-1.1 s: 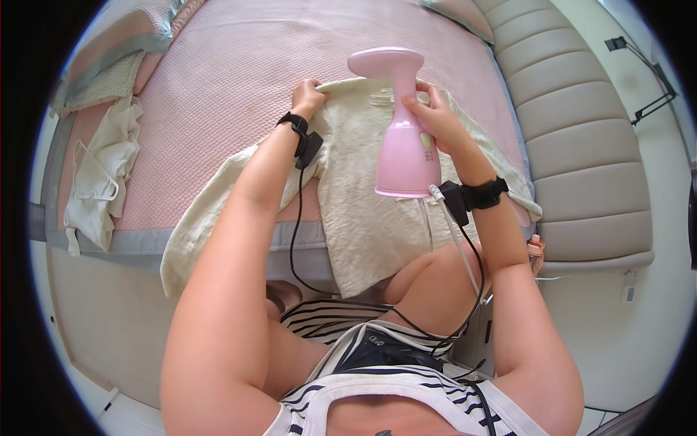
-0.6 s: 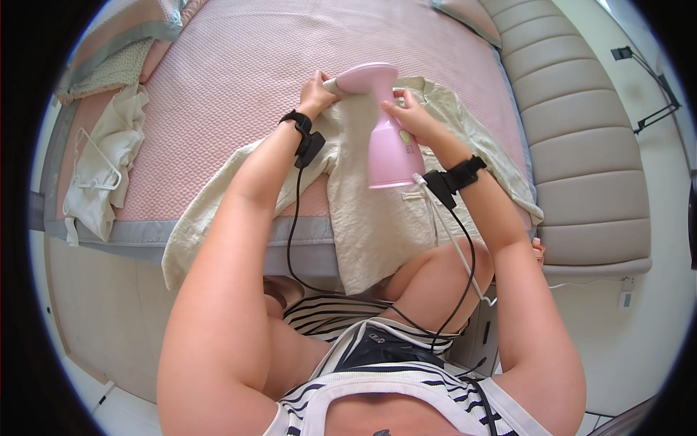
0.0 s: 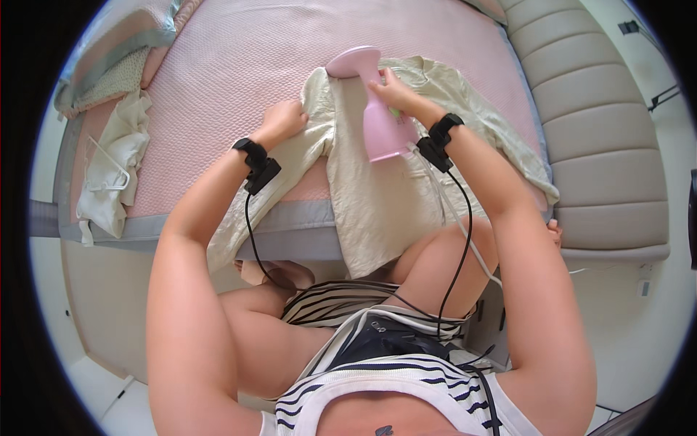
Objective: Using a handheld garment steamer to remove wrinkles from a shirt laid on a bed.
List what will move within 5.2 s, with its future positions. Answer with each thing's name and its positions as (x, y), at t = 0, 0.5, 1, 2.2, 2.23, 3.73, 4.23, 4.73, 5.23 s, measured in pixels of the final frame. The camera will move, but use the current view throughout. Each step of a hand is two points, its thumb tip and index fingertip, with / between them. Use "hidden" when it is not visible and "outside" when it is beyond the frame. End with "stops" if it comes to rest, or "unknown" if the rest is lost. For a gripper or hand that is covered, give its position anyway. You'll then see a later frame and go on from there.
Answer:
pink handheld garment steamer: (379, 106) (370, 104) (399, 101) (413, 58) (410, 56) (398, 51) (397, 49) (404, 48) (413, 41)
cream long-sleeved shirt: (390, 166) (380, 163) (388, 161) (402, 155) (401, 154) (395, 162) (389, 161) (391, 163) (396, 160)
left hand: (309, 114)/(295, 113) (309, 108)/(309, 87) (323, 114)/(303, 88) (338, 100)/(329, 72) (338, 99)/(328, 72) (313, 92)/(311, 93) (312, 98)/(310, 99) stops
right hand: (370, 83)/(381, 78) (363, 79)/(372, 72) (394, 78)/(408, 64) (410, 65)/(405, 48) (407, 63)/(401, 47) (376, 52)/(371, 49) (373, 55)/(371, 50) (388, 50)/(382, 45) (397, 42)/(391, 37)

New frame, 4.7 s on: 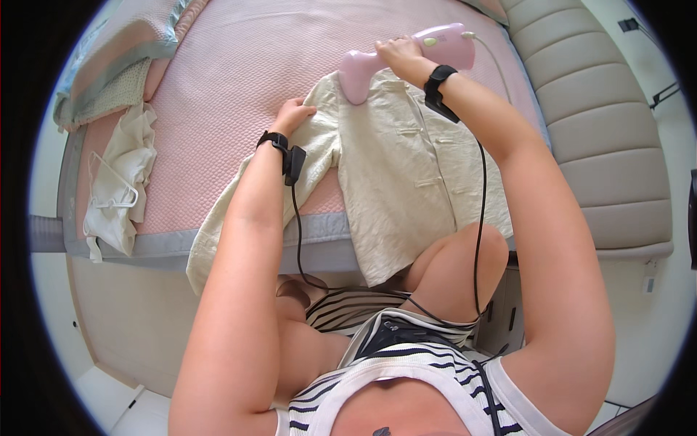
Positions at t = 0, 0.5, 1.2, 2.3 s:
right hand: (390, 58)/(384, 53) (399, 49)/(393, 44) (414, 54)/(402, 46) (403, 70)/(393, 62)

